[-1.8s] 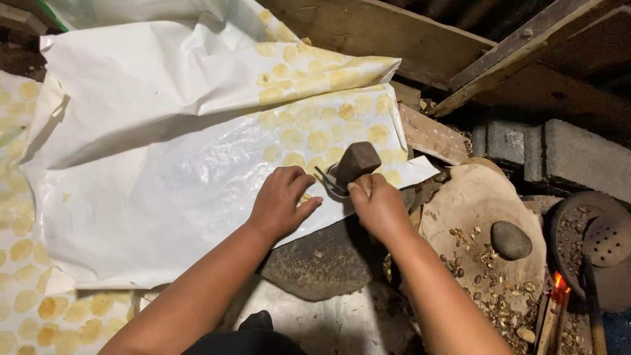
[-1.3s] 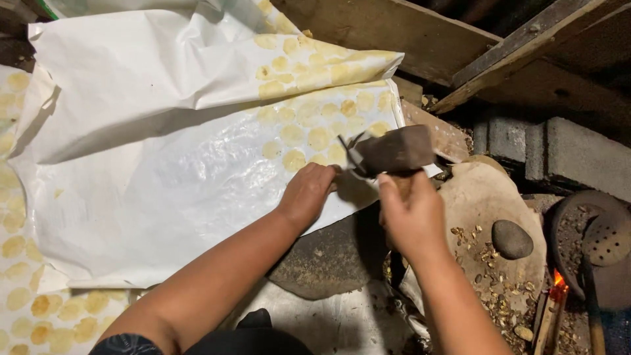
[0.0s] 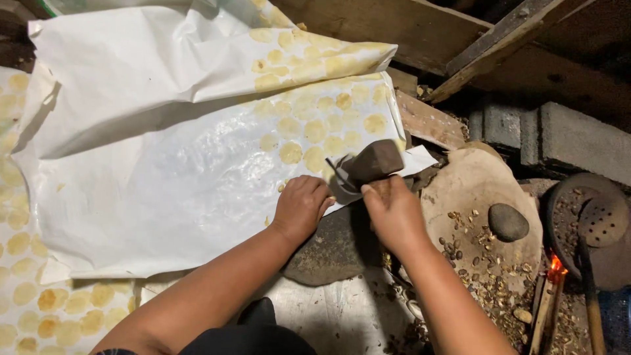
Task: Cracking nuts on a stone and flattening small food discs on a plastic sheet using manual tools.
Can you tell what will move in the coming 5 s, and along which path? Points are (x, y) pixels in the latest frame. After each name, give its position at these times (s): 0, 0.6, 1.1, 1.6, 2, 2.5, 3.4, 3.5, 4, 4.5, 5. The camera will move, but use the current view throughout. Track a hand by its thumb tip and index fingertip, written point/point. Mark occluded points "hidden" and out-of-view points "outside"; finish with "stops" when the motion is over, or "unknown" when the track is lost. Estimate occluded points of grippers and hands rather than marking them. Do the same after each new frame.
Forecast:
square-headed hammer with wooden handle: (373, 166) (370, 182) (394, 174) (345, 186) (408, 179) (349, 165) (312, 187) (315, 181) (336, 186) (313, 189) (317, 191)
left hand: (334, 199)/(325, 194) (297, 190)/(298, 181) (325, 196)/(316, 188) (281, 201)/(289, 194) (319, 194)/(321, 176) (272, 192)/(273, 185) (271, 205)/(265, 197) (278, 225)/(274, 217) (267, 205)/(274, 198) (261, 185)/(264, 170) (298, 245)/(299, 247)
right hand: (355, 191)/(373, 193) (363, 203)/(381, 210) (366, 198)/(386, 198) (335, 209)/(355, 210) (382, 209)/(380, 197) (348, 186)/(362, 191) (313, 210)/(335, 194) (314, 204)/(337, 187) (330, 208)/(348, 209) (313, 214)/(336, 195) (393, 190)/(394, 190)

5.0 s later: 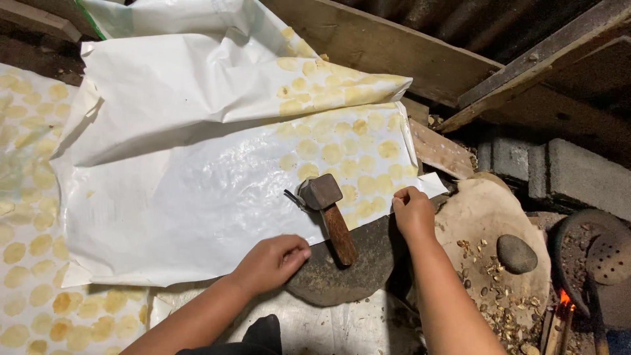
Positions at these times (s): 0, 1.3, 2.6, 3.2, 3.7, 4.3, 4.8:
square-headed hammer with wooden handle: (324, 201) (323, 204) (351, 253) (352, 247) (370, 241) (364, 235) (441, 209)
white plastic sheet with yellow discs: (225, 153) (224, 155) (233, 152) (202, 180) (173, 199) (175, 176) (219, 194)
left hand: (305, 253)/(305, 255) (248, 194)/(251, 187) (81, 33)/(83, 72) (20, 158)/(34, 155) (179, 300)/(181, 295) (249, 301)/(268, 269) (334, 299)/(336, 311)
right hand: (397, 202)/(398, 202) (321, 223)/(337, 215) (350, 279)/(364, 270) (352, 271)/(364, 257) (364, 260)/(382, 260) (361, 257)/(377, 253) (429, 231)/(440, 235)

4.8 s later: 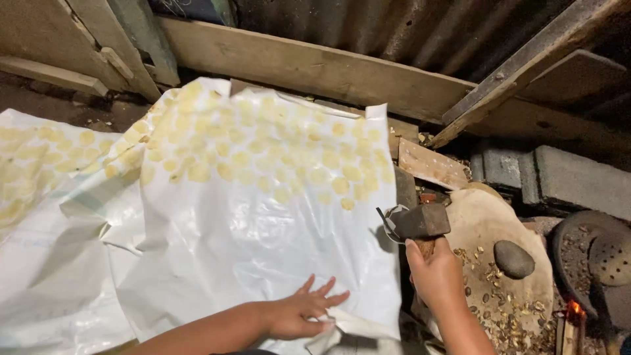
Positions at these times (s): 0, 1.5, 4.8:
square-headed hammer with wooden handle: (421, 224) (365, 211) (404, 258)
white plastic sheet with yellow discs: (217, 232) (498, 290) (498, 290)
perforated metal ladle with wooden handle: (598, 286) (598, 286) (618, 302)
left hand: (328, 322)/(333, 334) (237, 331)/(244, 315) (329, 341)/(337, 334)
right hand: (411, 246)/(424, 249) (355, 228)/(369, 233) outside

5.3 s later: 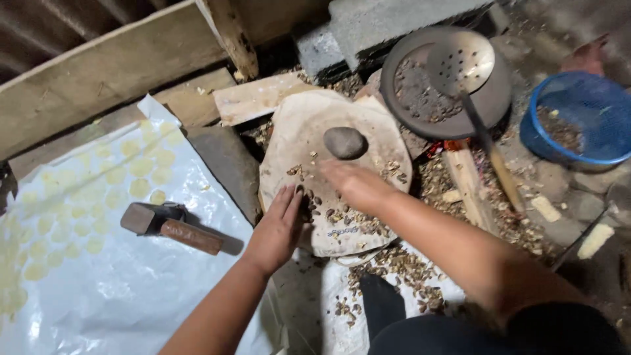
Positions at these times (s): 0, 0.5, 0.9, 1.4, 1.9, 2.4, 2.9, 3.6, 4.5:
round grey stone: (345, 143) (366, 153) (357, 210) (359, 198) (362, 200) (346, 197) (356, 197) (341, 194) (344, 190)
left hand: (308, 222)/(300, 189) (344, 201)/(347, 192) (338, 194)/(333, 189) (327, 198)/(328, 189) (325, 198)/(328, 185) (325, 197)/(321, 190) (329, 206)/(316, 185) (323, 200)/(319, 197) (328, 197)/(323, 194)
right hand: (333, 184)/(318, 168) (356, 156)/(355, 136) (356, 222)/(347, 200) (358, 206)/(356, 185) (361, 211)/(357, 189) (344, 209)/(339, 183) (354, 214)/(353, 190) (341, 213)/(335, 190) (346, 205)/(344, 181)

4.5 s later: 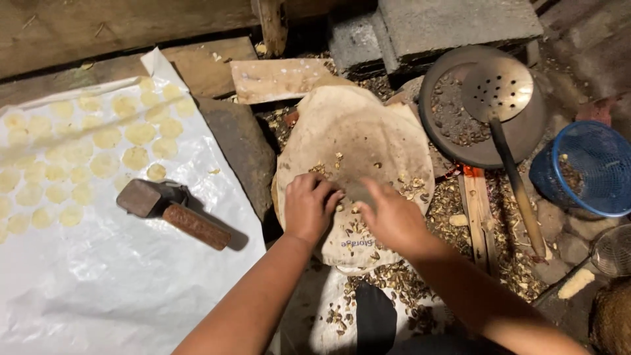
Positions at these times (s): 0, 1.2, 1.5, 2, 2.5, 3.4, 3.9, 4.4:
round grey stone: (359, 191) (368, 185) (355, 188) (345, 186) (352, 192) (351, 184) (354, 191) (345, 189)
left hand: (341, 195)/(335, 191) (340, 196)/(334, 181) (326, 201)/(325, 187) (332, 200)/(326, 185) (334, 197)/(328, 193) (338, 201)/(333, 179) (337, 196)/(329, 190) (314, 199)/(322, 184)
right hand: (361, 208)/(362, 183) (364, 195)/(371, 169) (353, 198)/(362, 171) (343, 202)/(346, 172) (352, 210)/(349, 183) (352, 196)/(353, 165) (353, 208)/(349, 180) (345, 207)/(348, 181)

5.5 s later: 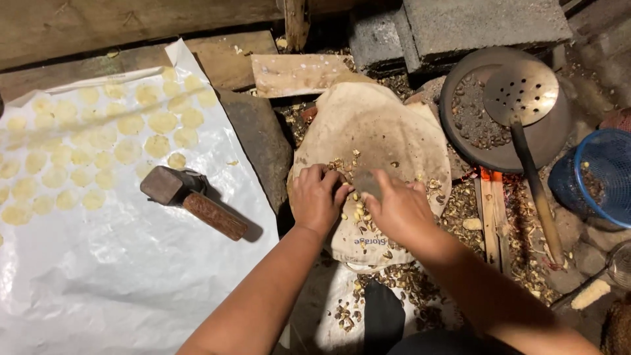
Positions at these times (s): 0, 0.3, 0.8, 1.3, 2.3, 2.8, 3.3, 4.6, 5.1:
round grey stone: (368, 183) (357, 177) (379, 182) (373, 178) (353, 182) (344, 173) (330, 187) (384, 157) (384, 157)
left hand: (348, 188)/(339, 181) (333, 192)/(335, 177) (355, 187)/(346, 180) (350, 187)/(343, 174) (323, 194)/(333, 167) (323, 207)/(324, 200) (313, 189)/(305, 163) (361, 283)/(364, 278) (344, 289)/(344, 286)
right hand: (369, 198)/(372, 174) (361, 191)/(365, 170) (385, 197)/(385, 173) (377, 193)/(379, 166) (352, 198)/(352, 170) (345, 189)/(346, 158) (334, 204)/(328, 175) (431, 219)/(428, 218) (435, 228)/(431, 228)

